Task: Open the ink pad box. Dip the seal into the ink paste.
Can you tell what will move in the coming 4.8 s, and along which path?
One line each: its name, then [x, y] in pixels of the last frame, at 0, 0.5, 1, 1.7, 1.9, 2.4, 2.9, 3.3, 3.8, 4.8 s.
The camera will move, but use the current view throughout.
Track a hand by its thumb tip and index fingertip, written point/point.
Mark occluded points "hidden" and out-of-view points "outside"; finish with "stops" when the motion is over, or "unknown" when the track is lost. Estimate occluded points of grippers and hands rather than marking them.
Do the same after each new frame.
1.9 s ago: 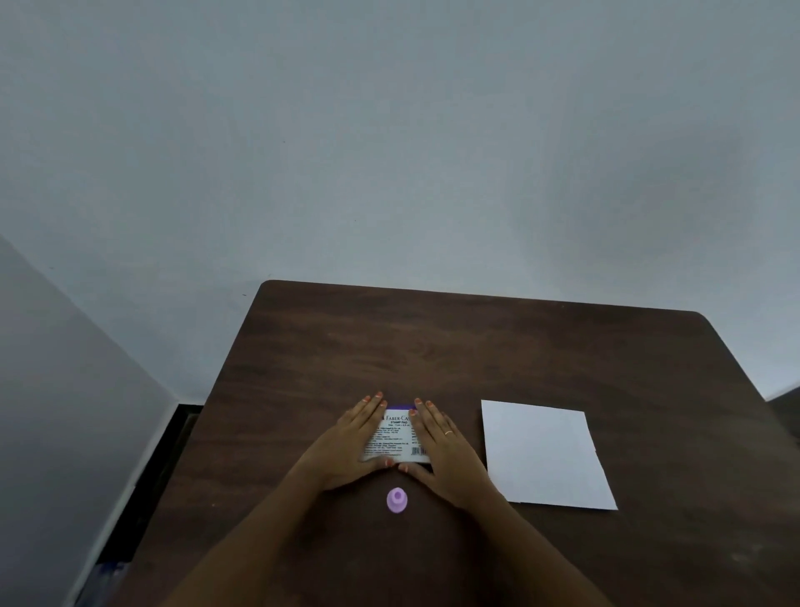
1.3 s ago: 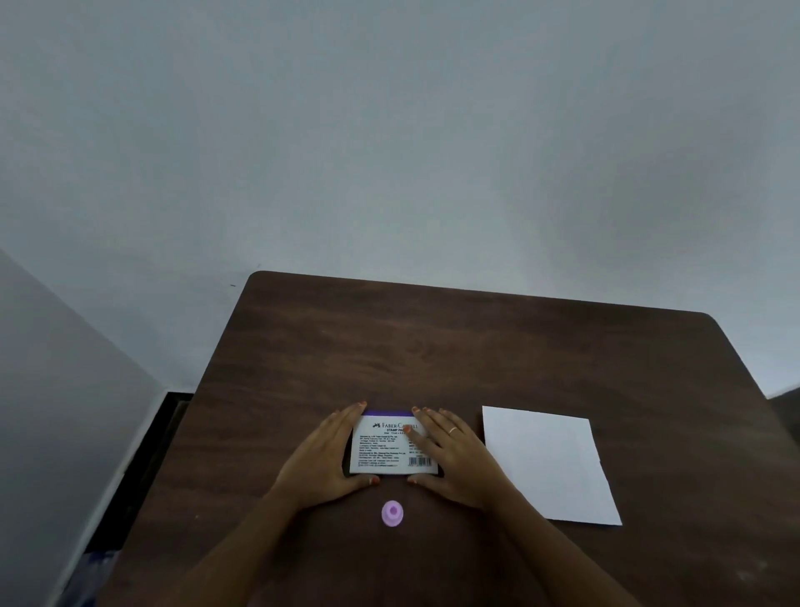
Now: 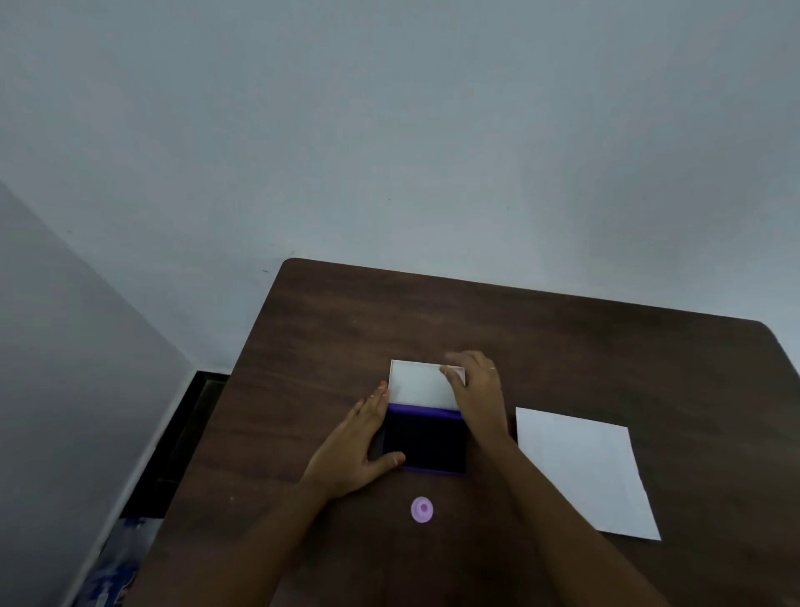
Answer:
small pink seal stamp: [422, 508] [422, 505] [437, 469] [473, 443] [474, 442] [447, 430] [409, 426] [408, 428] [409, 425] [612, 439]
stamp cap with yellow smiley: hidden hidden [421, 480] [414, 501] stops
left hand: [406, 453]/[388, 385] [373, 464]/[380, 434] [425, 493]/[423, 465] [422, 509]/[427, 480] [427, 512]/[431, 479] [401, 472]/[384, 418] [404, 468]/[381, 409] [404, 466]/[382, 408] [404, 465]/[383, 407] [527, 455]/[526, 420]
right hand: [446, 369]/[448, 358] [404, 511]/[410, 480] [428, 472]/[424, 465] [473, 449]/[463, 437] [473, 449]/[463, 436] [441, 427]/[445, 421] [405, 425]/[410, 416] [403, 428]/[409, 415] [403, 426]/[408, 419] [624, 444]/[614, 433]

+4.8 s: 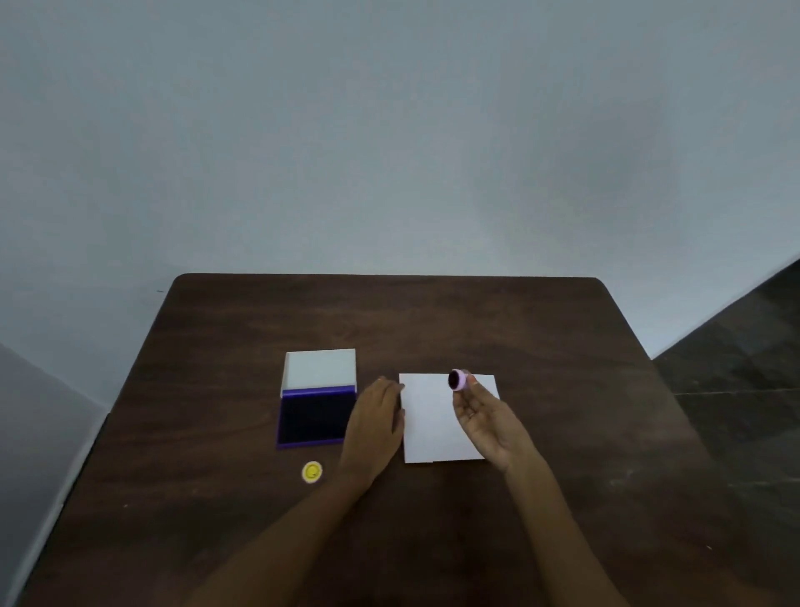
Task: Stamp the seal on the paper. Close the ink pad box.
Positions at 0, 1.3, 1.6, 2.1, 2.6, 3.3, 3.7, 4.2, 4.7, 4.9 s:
small pink seal stamp: [459, 379] [481, 383] [483, 385] [483, 387] [511, 377] [519, 376] [520, 375] [497, 363] [382, 408] [362, 420]
left hand: [403, 410]/[401, 381] [505, 436]/[467, 388] [507, 436]/[469, 389] [507, 436]/[471, 387] [506, 429]/[466, 384] [506, 428]/[466, 380] [504, 429]/[466, 379] [415, 393]/[412, 371] [323, 483]/[323, 441] [320, 476]/[325, 455]
right hand: [463, 380]/[456, 373] [481, 376]/[484, 374] [483, 377]/[485, 374] [482, 382]/[484, 376] [510, 375]/[513, 373] [522, 377]/[520, 373] [524, 374]/[520, 373] [502, 364]/[497, 362] [381, 410]/[376, 408] [358, 424]/[354, 420]

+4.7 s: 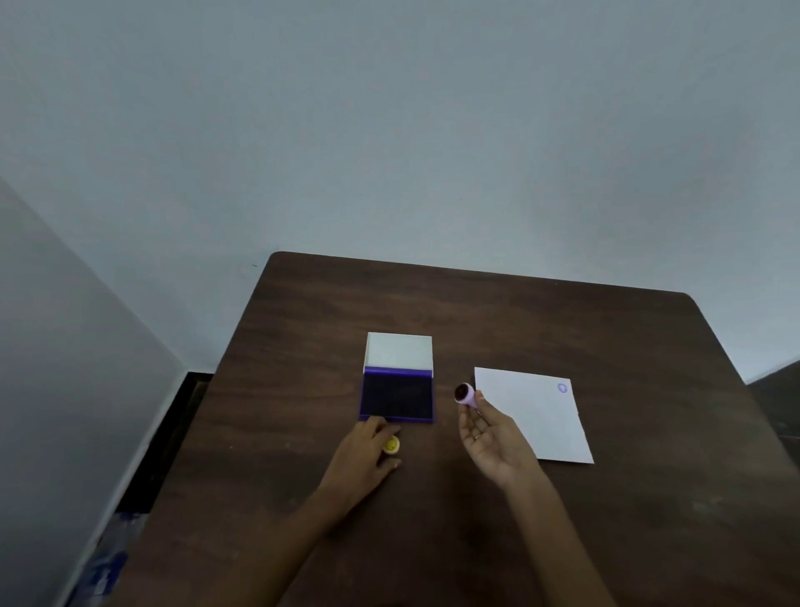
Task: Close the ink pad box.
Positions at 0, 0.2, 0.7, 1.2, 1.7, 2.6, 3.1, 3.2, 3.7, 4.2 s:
purple ink pad box with white lid: [399, 377] [399, 377] [399, 377] [399, 377] [399, 377] [399, 377] [397, 378] [398, 377] [396, 392] [397, 398]
small pink seal stamp: [465, 394] [445, 403] [409, 410] [403, 409] [406, 419] [393, 443] stops
stamp cap with yellow smiley: [391, 444] [391, 445] [390, 419] [387, 416] [391, 421] hidden hidden hidden hidden hidden
left hand: [403, 456]/[403, 418] [400, 450]/[404, 431] [388, 416]/[397, 405] [389, 418]/[397, 405] [387, 419]/[389, 410] [348, 354]/[352, 347] [368, 347]/[366, 339] [364, 345]/[360, 336] [359, 378]/[363, 361] [360, 417]/[365, 402]
right hand: [468, 395]/[463, 392] [445, 404]/[440, 401] [409, 411]/[412, 404] [382, 410]/[393, 406] [384, 421]/[390, 412] [437, 357]/[429, 370] [428, 345]/[436, 340] [431, 344]/[440, 338] [434, 378]/[431, 369] [435, 430]/[431, 414]

